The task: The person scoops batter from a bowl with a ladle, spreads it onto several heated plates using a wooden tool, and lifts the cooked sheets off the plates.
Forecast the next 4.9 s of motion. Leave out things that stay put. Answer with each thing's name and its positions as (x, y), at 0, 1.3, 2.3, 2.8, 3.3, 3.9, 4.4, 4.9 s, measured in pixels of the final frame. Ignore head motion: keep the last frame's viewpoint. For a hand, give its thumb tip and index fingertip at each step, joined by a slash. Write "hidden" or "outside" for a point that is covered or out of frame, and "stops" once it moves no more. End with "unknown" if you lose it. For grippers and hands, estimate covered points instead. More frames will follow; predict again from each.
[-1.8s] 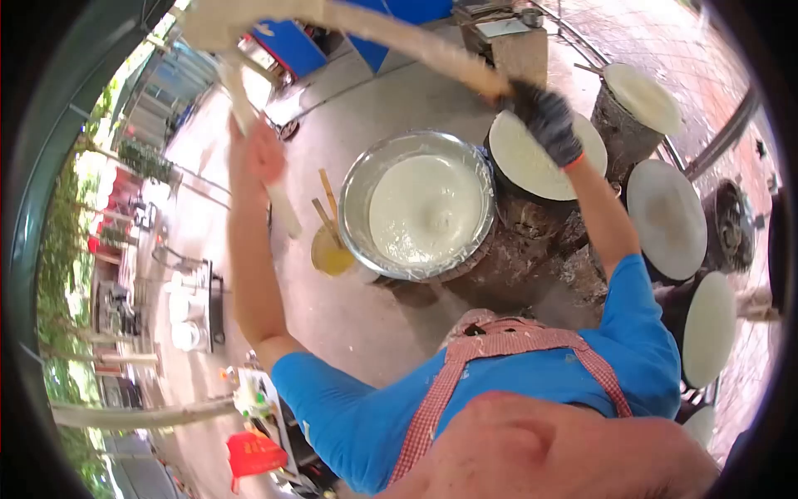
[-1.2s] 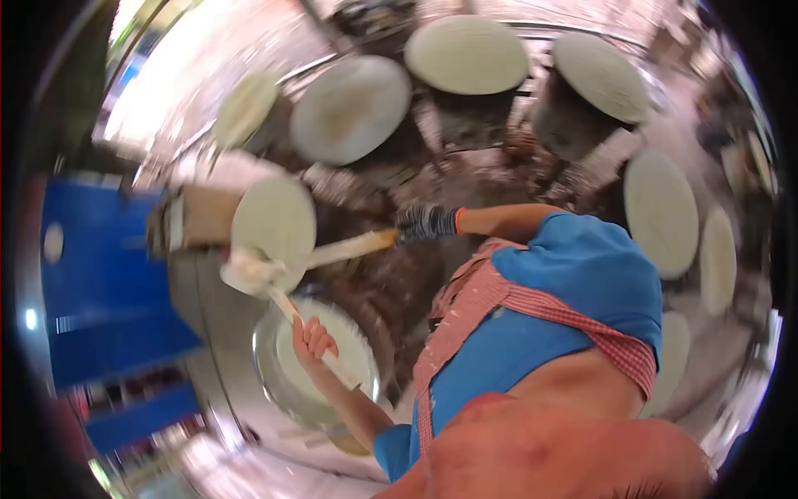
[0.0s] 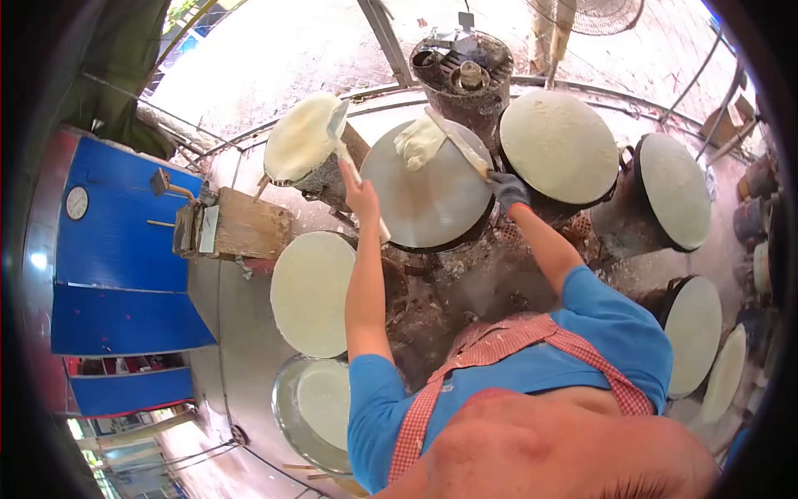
metal ladle with pale handle: (345, 156) (388, 293) (407, 338) (412, 350) (411, 363) (386, 388) (383, 407) (412, 362)
long flat wooden spreader: (461, 145) (436, 164) (414, 191) (428, 203) (470, 205) (473, 246) (474, 199) (470, 217)
left hand: (363, 180)/(338, 159) (417, 318)/(389, 305) (437, 351)/(409, 347) (444, 361)/(416, 361) (438, 379)/(413, 373) (408, 419)/(405, 411) (404, 432)/(411, 438) (428, 392)/(429, 408)
right hand: (484, 173)/(481, 176) (486, 175)/(476, 168) (471, 163)/(468, 165) (481, 161)/(470, 163) (537, 164)/(535, 164) (505, 283)/(506, 272) (499, 243)/(499, 238) (489, 235)/(488, 225)

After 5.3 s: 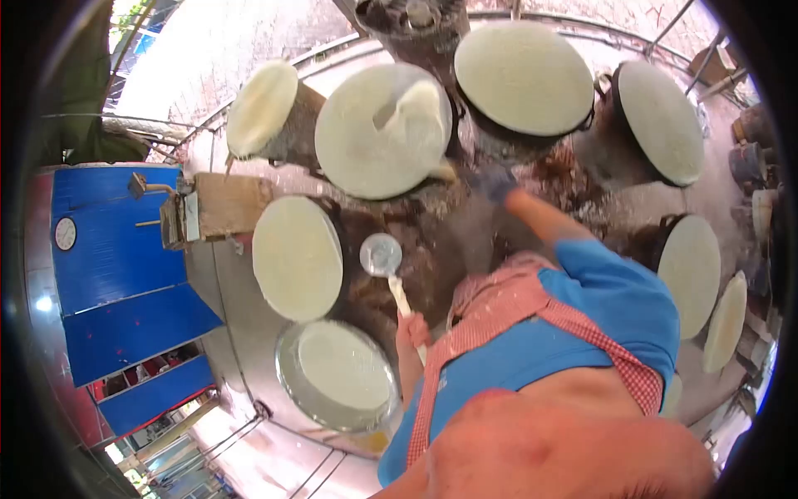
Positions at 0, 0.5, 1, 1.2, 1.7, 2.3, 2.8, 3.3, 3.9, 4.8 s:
metal ladle with pale handle: (397, 287) (402, 290) (377, 304) (373, 300) (347, 207) (396, 237) (527, 246) (621, 175) (635, 96) (605, 91)
long flat wooden spreader: (430, 162) (413, 106) (412, 137) (426, 89) (439, 119) (429, 186) (643, 215) (675, 223) (666, 137) (628, 116)
left hand: (410, 315)/(408, 329) (422, 308)/(421, 321) (390, 319)/(387, 331) (386, 316)/(384, 326) (363, 218)/(358, 219) (398, 254)/(399, 257) (513, 267)/(511, 278) (619, 182)/(612, 187) (640, 111)/(636, 106) (603, 96)/(598, 101)
right hand: (476, 170)/(472, 164) (441, 129)/(445, 131) (459, 161)/(457, 157) (452, 108)/(453, 106) (484, 141)/(480, 131) (502, 234)/(495, 214) (637, 255)/(640, 251) (664, 264)/(666, 260) (664, 185)/(664, 182) (636, 175)/(635, 168)

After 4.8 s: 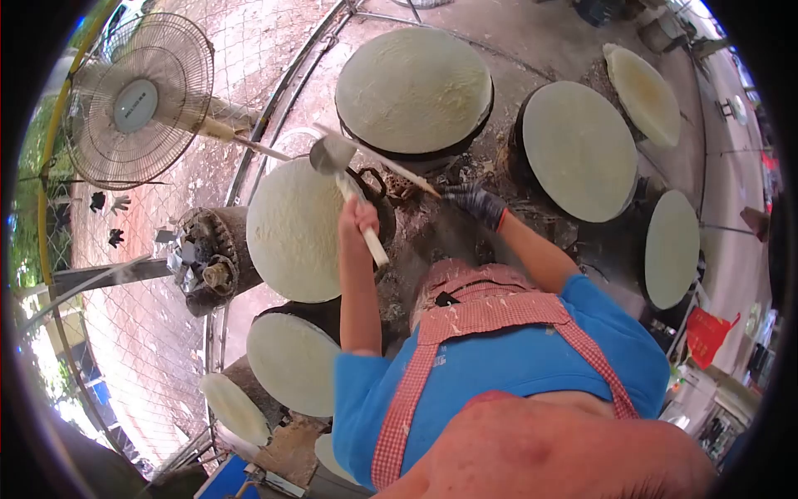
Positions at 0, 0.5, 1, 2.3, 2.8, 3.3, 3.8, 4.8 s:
metal ladle with pale handle: (345, 187) (357, 256) (442, 344) (488, 457) (484, 471) (451, 482) (414, 491) (489, 454)
long flat wooden spreader: (384, 162) (428, 120) (423, 144) (422, 470) outside (256, 451) (197, 371) (451, 477)
thin round pale cooked sheet: (329, 454) (329, 454) (329, 454) (329, 454) outside (279, 454) (235, 408) (242, 415)
left hand: (350, 192)/(353, 204) (363, 283)/(370, 294) (448, 349)/(459, 361) (498, 455)/(509, 455) (492, 467)/(499, 470) unknown
right hand: (446, 192)/(439, 185) (463, 149)/(462, 143) (477, 161)/(465, 156) (409, 453)/(394, 463) (330, 495)/(326, 493) unknown

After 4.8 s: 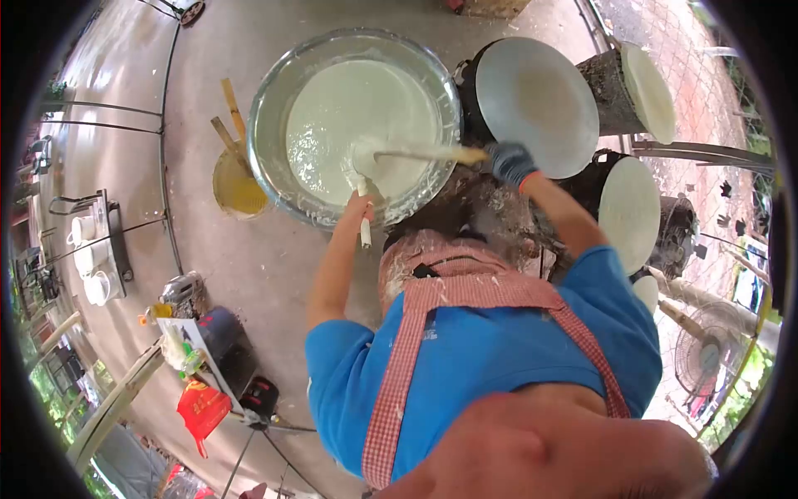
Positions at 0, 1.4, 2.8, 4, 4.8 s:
metal ladle with pale handle: (362, 187) (398, 137) (519, 79) (442, 161) (432, 198)
long flat wooden spreader: (430, 153) (472, 143) (569, 100) (596, 119) (573, 97)
left hand: (368, 194)/(364, 197) (385, 171)/(387, 188) (495, 109)/(508, 79) (451, 202)/(431, 167) (453, 232)/(428, 204)
right hand: (479, 163)/(489, 158) (513, 219)/(518, 213) (570, 140)/(572, 135) (593, 153)/(589, 143) (595, 136)/(590, 130)

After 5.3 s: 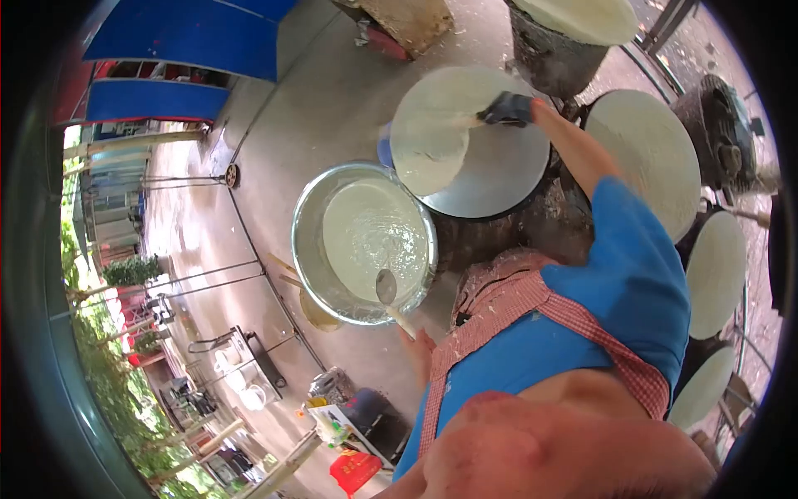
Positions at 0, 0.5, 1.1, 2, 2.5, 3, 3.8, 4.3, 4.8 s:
metal ladle with pale handle: (397, 316) (398, 328) (367, 324) (385, 334) (397, 324) (416, 320) (395, 315) (409, 249) (429, 264)
long flat wooden spreader: (439, 125) (441, 159) (462, 232) (489, 234) (545, 177) (541, 115) (551, 120) (522, 180) (501, 222)
left hand: (422, 329)/(399, 320) (422, 341)/(402, 333) (382, 347)/(368, 330) (399, 356)/(397, 344) (410, 338)/(408, 342) (427, 334)/(424, 345) (396, 326)/(393, 339) (414, 256)/(407, 269) (435, 270)/(438, 290)
right hand: (507, 115)/(502, 115) (509, 121)/(506, 121) (502, 273)/(503, 264) (510, 262)/(514, 250) (550, 214)/(550, 203) (547, 133)/(552, 129) (556, 174)/(557, 171) (561, 217)/(558, 204) (537, 279)/(538, 264)

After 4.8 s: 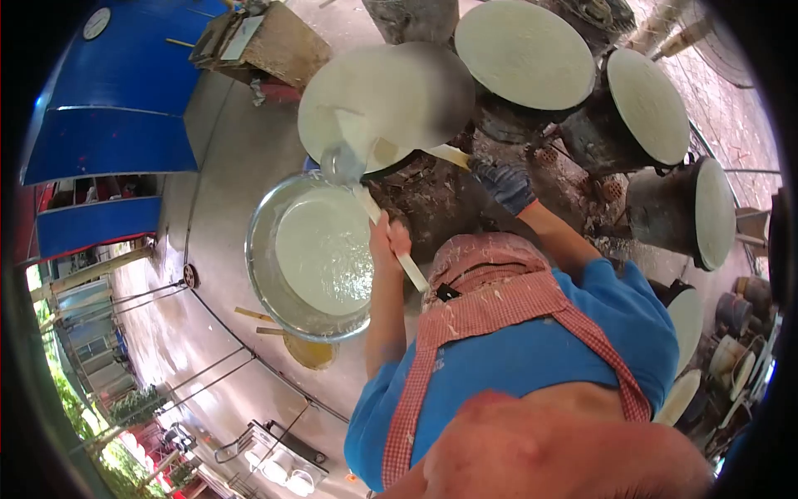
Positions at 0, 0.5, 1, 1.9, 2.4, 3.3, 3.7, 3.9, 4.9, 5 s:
metal ladle with pale handle: (367, 202) (493, 220) (662, 241) (668, 230) (669, 212) (662, 222) (684, 300) (692, 321) (657, 259) (632, 268)
long flat wooden spreader: (418, 143) (525, 176) (683, 319) (713, 278) (736, 266) (754, 329) hidden (713, 396) (716, 249) (686, 219)
thin round pale cooked sheet: (714, 212) (714, 212) (714, 212) (714, 212) (714, 212) (735, 282) (698, 448) (689, 440) (687, 396) (687, 396)
left hand: (376, 206)/(388, 224) (479, 234)/(501, 232) (647, 246)/(656, 260) (661, 227)/(667, 237) (663, 210)/(659, 206) (655, 216)/(655, 213) (683, 294)/(683, 291) (692, 316)/(693, 316) (647, 270)/(653, 275) (624, 281)/(631, 283)
right hand: (481, 177)/(473, 163) (558, 243)/(566, 226) (666, 334)/(662, 337) (691, 293)/(687, 297) (715, 262)/(710, 267) (744, 326)/(739, 328) (713, 445)/(713, 448) (692, 424)/(693, 426) (706, 298)/(703, 296) (689, 272)/(686, 270)

